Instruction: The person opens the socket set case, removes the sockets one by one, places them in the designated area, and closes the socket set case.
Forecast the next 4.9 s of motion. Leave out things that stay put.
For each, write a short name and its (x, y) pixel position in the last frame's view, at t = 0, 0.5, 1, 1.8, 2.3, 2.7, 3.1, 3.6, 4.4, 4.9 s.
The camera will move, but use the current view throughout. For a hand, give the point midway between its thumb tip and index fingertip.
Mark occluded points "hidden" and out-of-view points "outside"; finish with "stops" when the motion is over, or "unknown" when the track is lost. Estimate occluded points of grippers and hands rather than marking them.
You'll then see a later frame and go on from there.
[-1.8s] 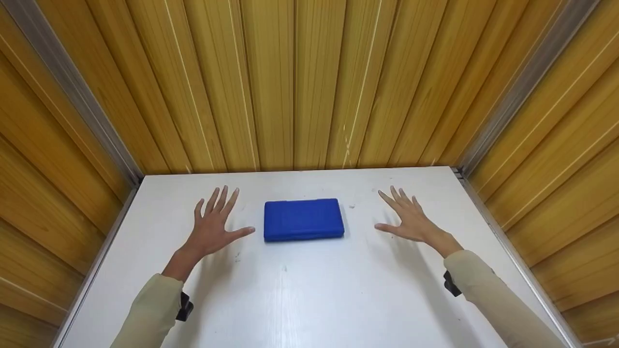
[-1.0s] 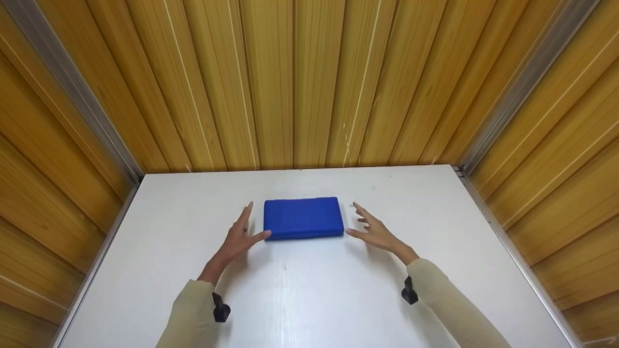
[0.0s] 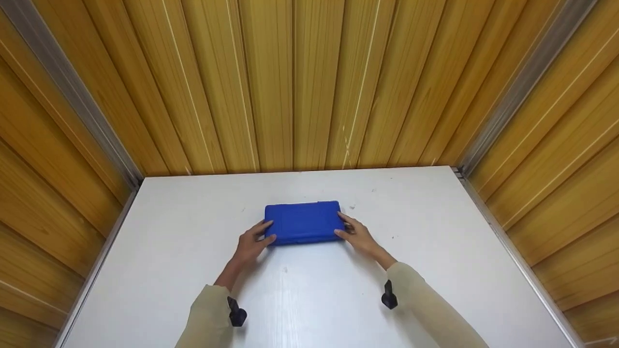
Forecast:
blue plastic socket set case: (304, 222) (308, 234) (310, 244) (309, 250) (308, 246) stops
left hand: (279, 233) (280, 248) (280, 263) (281, 267) (278, 259) (282, 259) (287, 259) (287, 255) (287, 259) (287, 260)
right hand: (343, 225) (347, 236) (351, 247) (350, 255) (348, 247) (350, 242) (352, 240) (344, 235) (328, 246) (327, 248)

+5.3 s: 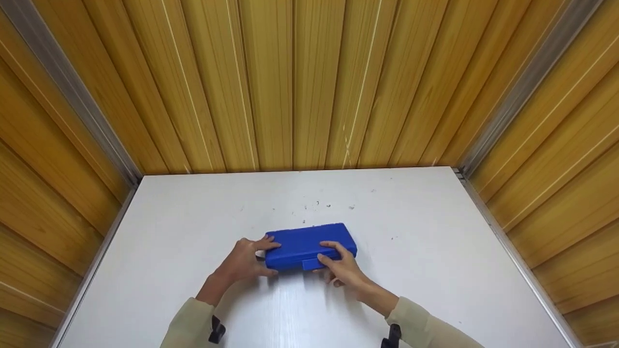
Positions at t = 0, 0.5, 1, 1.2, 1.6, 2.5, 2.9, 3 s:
left hand: (284, 263) (283, 263) (280, 255) (276, 257) (275, 264) (276, 259) (270, 248) (270, 246)
right hand: (325, 252) (345, 235) (348, 253) (348, 256) (347, 260) (350, 262) (350, 253) (349, 252)

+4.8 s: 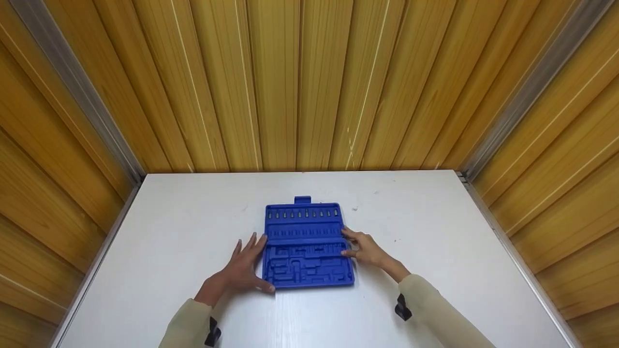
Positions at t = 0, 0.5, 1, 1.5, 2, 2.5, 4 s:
right hand: (347, 245) (350, 248) (351, 247) (351, 246) (351, 237) (315, 220) (276, 216)

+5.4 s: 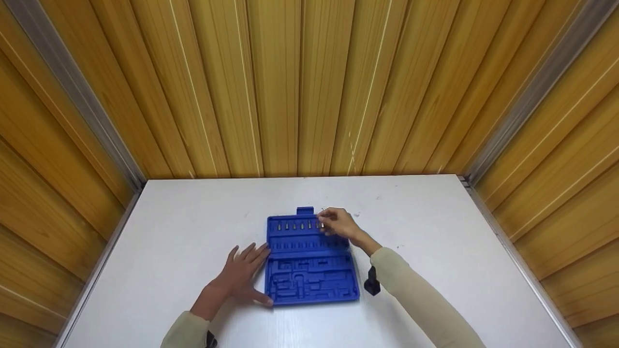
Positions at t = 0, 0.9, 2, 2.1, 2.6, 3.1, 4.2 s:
small metal bit socket: (322, 225) (365, 229) (356, 239) stops
right hand: (324, 221) (368, 233) (358, 241) (358, 241) (360, 241) (351, 232) (285, 229)

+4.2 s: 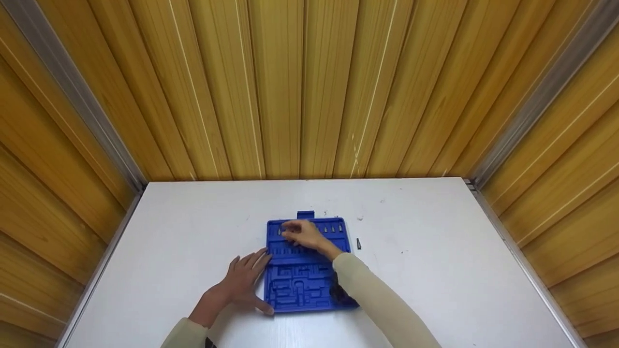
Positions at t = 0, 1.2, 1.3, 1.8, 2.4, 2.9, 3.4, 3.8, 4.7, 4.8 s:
small metal bit socket: (280, 231) (279, 230) (279, 230) (292, 233) (337, 227) (357, 230) (364, 234) (364, 240) stops
right hand: (287, 234) (282, 235) (283, 236) (296, 238) (341, 230) (359, 234) (367, 237) (367, 244) stops

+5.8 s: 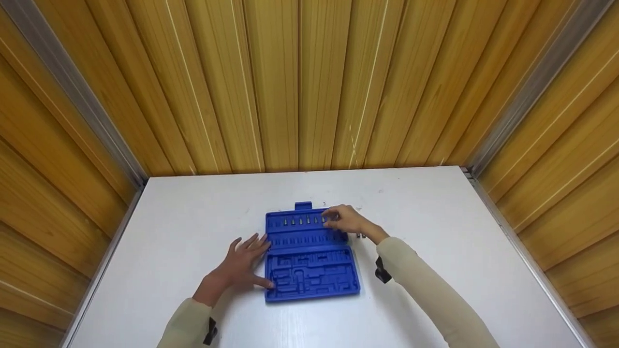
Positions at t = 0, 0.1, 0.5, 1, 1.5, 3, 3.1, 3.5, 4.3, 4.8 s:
small metal bit socket: (286, 221) (286, 221) (286, 221) (286, 220) (287, 220) (305, 220) (317, 217) (351, 215) (368, 223) (369, 227)
right hand: (326, 224) (318, 226) (294, 225) (290, 222) (290, 222) (311, 223) (320, 221) (353, 221) (370, 228) (372, 231)

